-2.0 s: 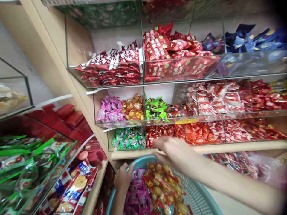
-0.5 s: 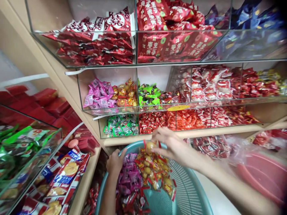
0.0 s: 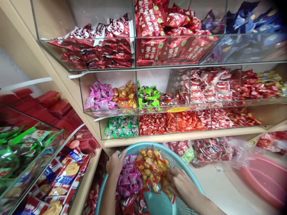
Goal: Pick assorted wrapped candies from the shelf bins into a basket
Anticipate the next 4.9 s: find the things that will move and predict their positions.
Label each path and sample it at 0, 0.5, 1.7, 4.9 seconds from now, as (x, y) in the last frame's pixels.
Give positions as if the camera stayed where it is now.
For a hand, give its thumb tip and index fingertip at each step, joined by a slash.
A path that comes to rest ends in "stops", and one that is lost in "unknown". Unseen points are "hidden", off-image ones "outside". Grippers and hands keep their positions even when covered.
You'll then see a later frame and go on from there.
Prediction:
teal plastic basket: (153, 186) (151, 178) (152, 177) (161, 160)
left hand: (125, 150)/(122, 157) (124, 151)/(121, 156) (124, 151)/(121, 155) (136, 150)/(134, 156)
right hand: (169, 185)/(168, 183) (172, 173)/(165, 172) (121, 104)/(120, 100) unknown

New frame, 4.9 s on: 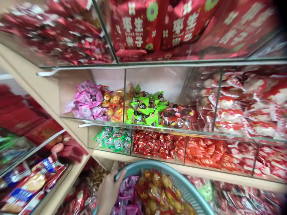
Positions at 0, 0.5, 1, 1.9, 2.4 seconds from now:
teal plastic basket: (153, 198) outside (149, 199) (156, 189) (154, 190)
left hand: (123, 172)/(120, 178) (125, 180)/(120, 183) (122, 178)/(119, 179) (120, 176)/(119, 178) (119, 177)/(119, 178)

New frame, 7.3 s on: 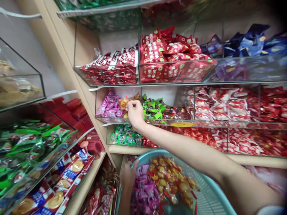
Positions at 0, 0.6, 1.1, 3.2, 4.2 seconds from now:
teal plastic basket: (164, 175) (175, 194) (173, 192) outside outside
yellow candy in red-edged wrapper: (124, 104) (199, 174) (194, 172) hidden hidden
right hand: (130, 102)/(129, 103) (202, 169)/(201, 174) (195, 164)/(194, 168) (197, 177)/(188, 164) (223, 202)/(211, 189)

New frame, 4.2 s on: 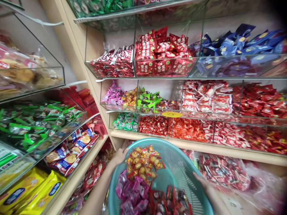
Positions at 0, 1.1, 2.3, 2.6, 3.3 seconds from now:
teal plastic basket: (159, 184) (150, 181) (140, 172) (142, 170) (146, 177)
small green wrapped candy: hidden hidden hidden (134, 124) (144, 159)
left hand: (129, 148)/(127, 156) (136, 139)/(135, 145) (126, 141)/(123, 149) (127, 141)/(124, 149) (130, 140)/(127, 149)
right hand: (194, 173)/(189, 167) (163, 150)/(159, 149) (136, 125)/(135, 127) (134, 123)/(134, 126) (147, 155)/(146, 157)

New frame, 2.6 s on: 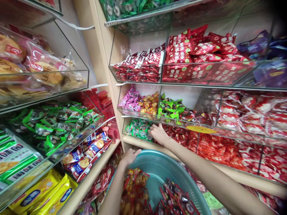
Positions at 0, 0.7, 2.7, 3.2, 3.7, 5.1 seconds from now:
teal plastic basket: (157, 190) (162, 200) (154, 185) (141, 169) (142, 183) (144, 185)
small green wrapped candy: (151, 132) (159, 175) (149, 174) (137, 170) (137, 175) (133, 173)
left hand: (141, 150)/(137, 159) (145, 150)/(141, 159) (133, 150)/(132, 159) (120, 154)/(119, 164) (119, 158)/(119, 158) (116, 159)/(113, 167)
right hand: (150, 132)/(151, 135) (162, 171)/(161, 173) (192, 182)/(189, 174) unknown

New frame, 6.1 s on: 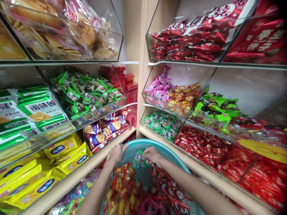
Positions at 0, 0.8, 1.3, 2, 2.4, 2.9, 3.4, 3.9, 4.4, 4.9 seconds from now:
teal plastic basket: (147, 182) (152, 176) (152, 183) (151, 183) (151, 184) (150, 180) (148, 178) (150, 180) (150, 184) (150, 183)
small green wrapped candy: hidden (166, 121) (148, 155) (141, 163) hidden hidden hidden hidden hidden hidden
small green wrapped candy: hidden hidden hidden hidden hidden hidden hidden (163, 121) (146, 150) hidden
right hand: (143, 155)/(142, 158) (169, 121)/(167, 122) (153, 150)/(155, 153) (146, 169)/(146, 168) (146, 158)/(146, 159) (148, 172)/(144, 162) (147, 160)/(143, 158) (167, 122)/(164, 123) (152, 147)/(152, 149) (152, 141)/(151, 141)

